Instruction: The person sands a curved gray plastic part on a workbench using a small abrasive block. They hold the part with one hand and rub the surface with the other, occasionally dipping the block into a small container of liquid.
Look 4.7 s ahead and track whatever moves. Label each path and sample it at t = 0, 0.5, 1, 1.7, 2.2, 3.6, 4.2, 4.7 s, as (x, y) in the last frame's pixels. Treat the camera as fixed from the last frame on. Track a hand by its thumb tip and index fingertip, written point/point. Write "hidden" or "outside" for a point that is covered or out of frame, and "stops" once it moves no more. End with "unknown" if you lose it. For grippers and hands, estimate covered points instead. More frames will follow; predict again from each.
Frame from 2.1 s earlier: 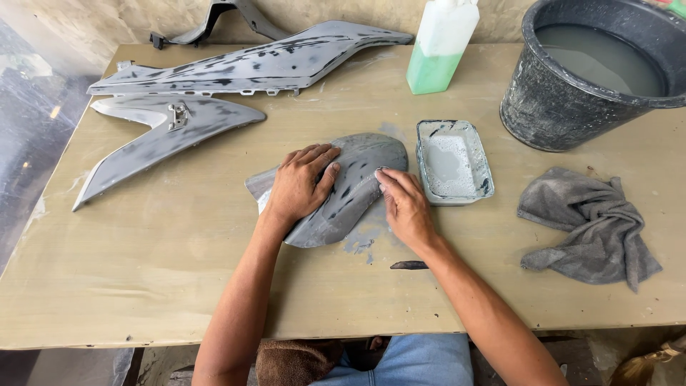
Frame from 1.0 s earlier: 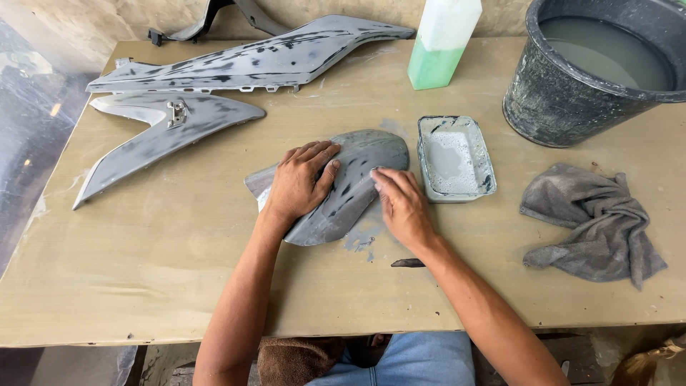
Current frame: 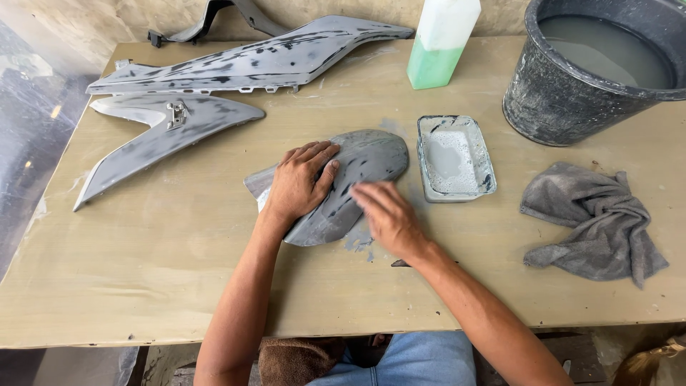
right hand: (366, 202)/(349, 191) (360, 207)/(345, 199) (360, 206)/(346, 199) (351, 210)/(350, 181) (338, 247)/(329, 206) (352, 211)/(350, 178) (352, 214)/(355, 179) (356, 210)/(342, 200)

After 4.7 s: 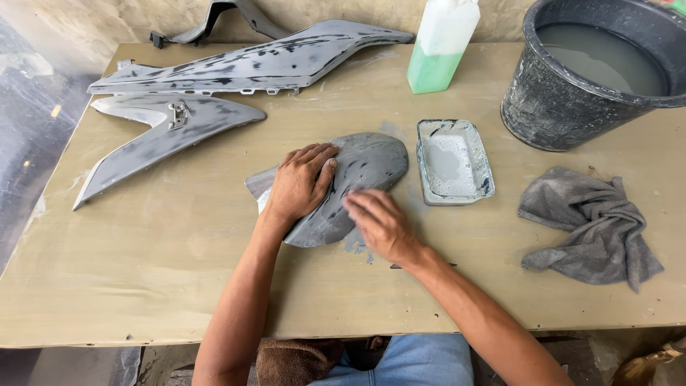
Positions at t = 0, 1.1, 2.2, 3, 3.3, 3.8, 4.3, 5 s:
small abrasive piece: hidden (368, 194) hidden (377, 184) (377, 184) (376, 185) (378, 185) hidden
right hand: (355, 211)/(342, 202) (372, 195)/(363, 185) (362, 210)/(349, 203) (382, 194)/(373, 182) (371, 202)/(360, 193) (382, 192)/(372, 182) (384, 190)/(374, 178) (366, 200)/(354, 195)

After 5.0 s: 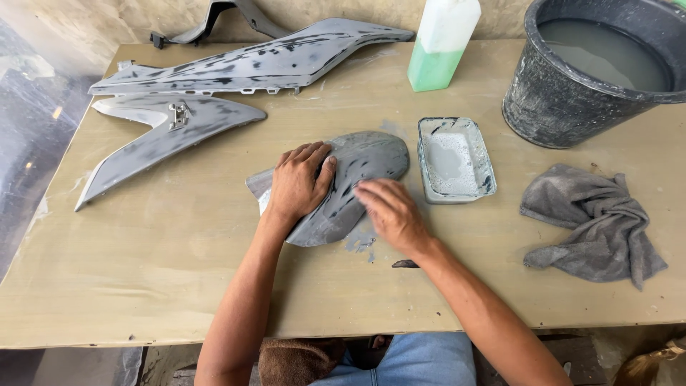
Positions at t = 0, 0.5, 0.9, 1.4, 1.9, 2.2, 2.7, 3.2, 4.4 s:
right hand: (367, 198)/(355, 193) (385, 187)/(370, 176) (385, 191)/(366, 179) (391, 187)/(375, 175) (389, 193)/(373, 179) (385, 193)/(368, 179) (388, 186)/(376, 175) (382, 193)/(366, 182) (387, 184)/(374, 172)

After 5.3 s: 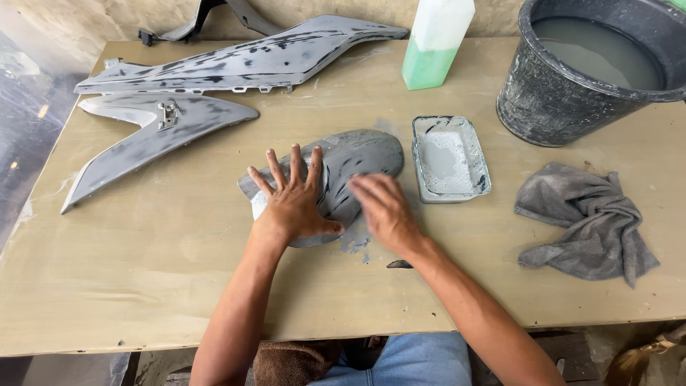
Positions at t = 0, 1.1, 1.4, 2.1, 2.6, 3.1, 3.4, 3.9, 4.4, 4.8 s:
left hand: (344, 233)/(315, 151) (325, 235)/(328, 150) (327, 226)/(328, 146) (331, 226)/(329, 145) (329, 229)/(328, 151) (328, 229)/(327, 149) (328, 232)/(326, 151) (331, 232)/(327, 152) (320, 234)/(328, 153) (329, 229)/(324, 153)
right hand: (363, 197)/(347, 184) (384, 189)/(371, 169) (379, 191)/(366, 170) (362, 198)/(349, 190) (367, 191)/(351, 176) (369, 189)/(351, 173) (366, 188)/(350, 172) (362, 196)/(344, 183) (333, 226)/(322, 203) (329, 227)/(325, 191)

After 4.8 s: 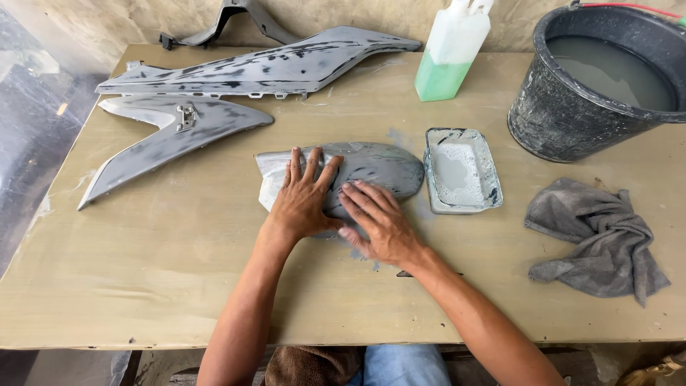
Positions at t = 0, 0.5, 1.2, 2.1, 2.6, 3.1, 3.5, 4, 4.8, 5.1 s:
small abrasive piece: hidden hidden hidden (386, 186) hidden hidden hidden (359, 188) (364, 185) (363, 191)
left hand: (340, 231)/(338, 156) (340, 231)/(332, 152) (343, 226)/(335, 155) (323, 180)/(333, 156) (333, 177)/(335, 151) stops
right hand: (341, 229)/(337, 194) (363, 212)/(363, 183) (347, 228)/(342, 194) (391, 191)/(382, 174) (372, 199)/(359, 183) (365, 212)/(351, 203) (362, 217)/(346, 213) (368, 197)/(355, 188) (376, 185)/(362, 183) (370, 205)/(356, 201)

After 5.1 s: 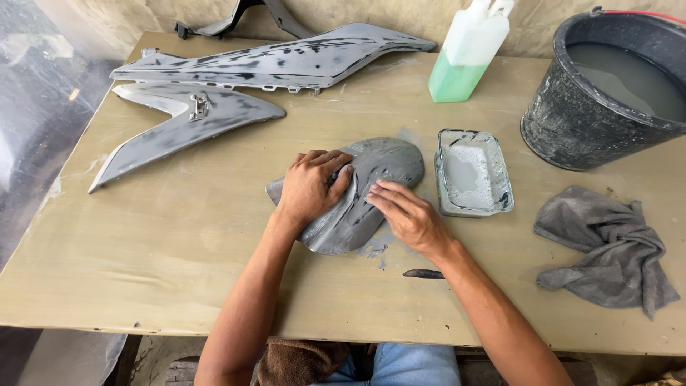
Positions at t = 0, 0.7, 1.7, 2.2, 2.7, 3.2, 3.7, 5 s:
right hand: (381, 202)/(367, 198) (376, 202)/(362, 201) (376, 202)/(362, 202) (387, 190)/(371, 188) (375, 204)/(360, 204) (385, 188)/(370, 186) (375, 204)/(358, 206) (383, 195)/(368, 195)

